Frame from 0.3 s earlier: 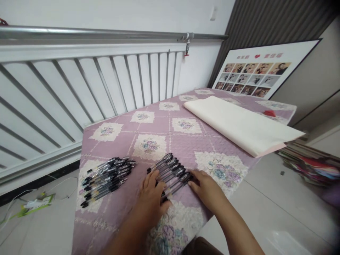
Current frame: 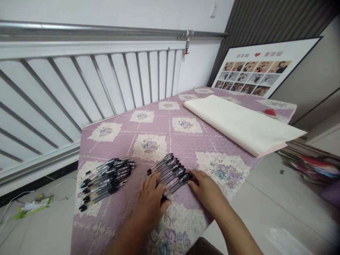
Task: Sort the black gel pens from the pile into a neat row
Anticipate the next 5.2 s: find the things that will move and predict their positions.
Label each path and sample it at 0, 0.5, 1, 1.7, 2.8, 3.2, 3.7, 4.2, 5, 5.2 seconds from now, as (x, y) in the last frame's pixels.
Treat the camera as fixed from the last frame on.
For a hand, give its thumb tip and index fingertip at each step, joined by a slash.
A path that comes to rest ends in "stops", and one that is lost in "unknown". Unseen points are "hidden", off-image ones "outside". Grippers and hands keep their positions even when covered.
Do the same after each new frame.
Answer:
black gel pen: (176, 188) (175, 189) (175, 187) hidden hidden hidden hidden hidden (170, 183) (171, 183)
left hand: (164, 200)/(167, 191) (166, 200)/(164, 175) (178, 198)/(168, 164) (172, 192)/(169, 166) (171, 191)/(164, 165) (170, 189)/(165, 166) (168, 188)/(164, 165) (169, 187)/(162, 163) stops
right hand: (190, 180)/(185, 170) (188, 174)/(187, 164) (179, 174)/(181, 160) (175, 172)/(175, 160) (172, 162)/(173, 153) (167, 163)/(165, 153) (167, 161)/(164, 153) (170, 160)/(168, 153) (178, 163)/(175, 154) (178, 162)/(175, 154)

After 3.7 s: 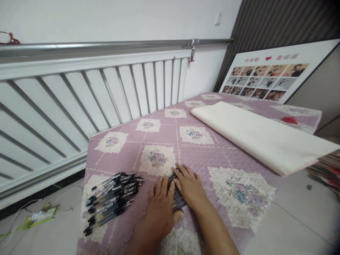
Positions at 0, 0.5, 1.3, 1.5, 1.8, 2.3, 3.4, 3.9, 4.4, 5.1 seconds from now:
black gel pen: hidden hidden (181, 205) (181, 205) (187, 201) (187, 201) (187, 202) (187, 203) (186, 207) (184, 205)
left hand: (178, 211)/(173, 182) (179, 210)/(171, 180) (181, 211)/(170, 180) (182, 211)/(172, 180) (189, 223)/(180, 188) (192, 230)/(183, 193) (197, 235)/(188, 196) (176, 205)/(171, 183) (161, 199)/(161, 205) (167, 213)/(166, 217)
right hand: (176, 178)/(172, 168) (180, 177)/(177, 168) (188, 182)/(185, 169) (188, 181)/(184, 170) (205, 181)/(202, 180) (203, 199)/(196, 189) (202, 188)/(192, 183) (205, 186)/(197, 180) (205, 192)/(205, 196) (202, 191)/(201, 192)

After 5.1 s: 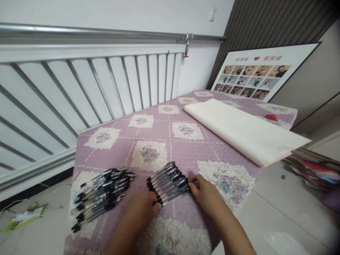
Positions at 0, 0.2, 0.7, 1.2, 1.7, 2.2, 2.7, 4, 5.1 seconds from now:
left hand: (158, 205)/(157, 209) (158, 205)/(157, 210) (158, 205)/(157, 209) (156, 203)/(156, 208) (150, 195)/(151, 199) (149, 192)/(150, 196) (146, 185)/(146, 187) (146, 189)/(147, 192) (159, 218)/(161, 224)
right hand: (191, 183)/(190, 184) (191, 183)/(189, 183) (191, 182)/(188, 182) (190, 181)/(188, 183) (191, 176)/(187, 176) (189, 176)/(186, 175) (189, 176)/(186, 174) (191, 177)/(188, 174) (193, 180)/(193, 183)

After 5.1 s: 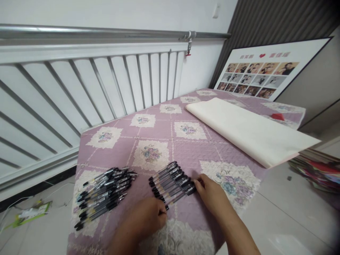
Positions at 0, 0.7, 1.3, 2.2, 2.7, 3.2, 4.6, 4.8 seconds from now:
uncapped black gel pen: hidden hidden hidden hidden (100, 208) (102, 215) (109, 219) (109, 218)
left hand: (161, 218)/(163, 224) (150, 180)/(145, 166) (145, 175)/(145, 168) (137, 176)/(141, 167) (106, 203)/(111, 201) (112, 208)/(113, 208) (119, 214)/(120, 214) (118, 214)/(121, 213)
right hand: (196, 180)/(196, 184) (184, 168)/(180, 163) (177, 162)/(174, 159) (153, 174)/(151, 172) (130, 200)/(126, 202) (124, 196)/(120, 195) (127, 193)/(124, 195) (126, 192)/(123, 194)

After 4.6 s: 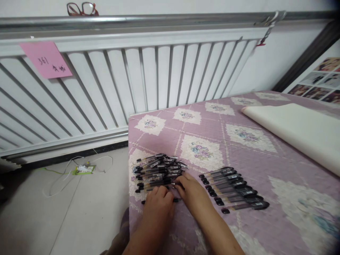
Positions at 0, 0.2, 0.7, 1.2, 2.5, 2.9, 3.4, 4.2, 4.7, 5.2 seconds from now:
uncapped black gel pen: (161, 201) (161, 201) (161, 201) (158, 196) (154, 193) (155, 193) (153, 194) (154, 193) (156, 190) (157, 190)
left hand: (171, 201)/(172, 202) (170, 201)/(172, 201) (171, 202)/(173, 201) (166, 195)/(170, 192) (164, 193)/(168, 192) (165, 193)/(169, 192) (164, 192)/(169, 192) (165, 192)/(170, 193) (164, 191)/(168, 190) (163, 191)/(167, 190)
right hand: (179, 184)/(174, 185) (178, 183)/(174, 184) (181, 186)/(177, 185) (180, 183)/(178, 185) (175, 192)/(176, 192) (175, 191)/(174, 190) (174, 191)/(171, 190) (171, 189)/(169, 190) (177, 186)/(177, 189) (177, 186)/(176, 185)

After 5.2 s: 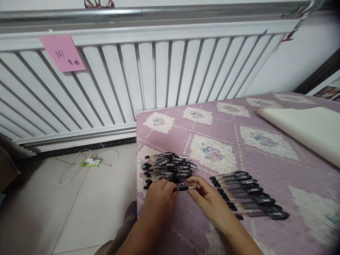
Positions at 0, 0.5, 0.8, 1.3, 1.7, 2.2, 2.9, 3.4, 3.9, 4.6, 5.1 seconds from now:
black gel pen: hidden hidden hidden hidden (165, 180) (166, 181) (172, 184) (171, 186) (170, 186) (173, 188) (175, 191)
left hand: (172, 191)/(177, 190) (172, 191)/(177, 192) (171, 191)/(175, 190) (172, 193)/(176, 193) (159, 177)/(162, 174) (160, 181)/(163, 175) (172, 192)/(180, 181) (178, 187)/(180, 181) (177, 187)/(180, 182) (176, 189)/(180, 188) (178, 190)/(182, 189)
right hand: (188, 187)/(186, 186) (187, 183)/(192, 195) (188, 184)/(187, 188) (186, 183)/(193, 196) (187, 182)/(184, 183) (185, 184)/(182, 186) (189, 180)/(187, 176) unknown

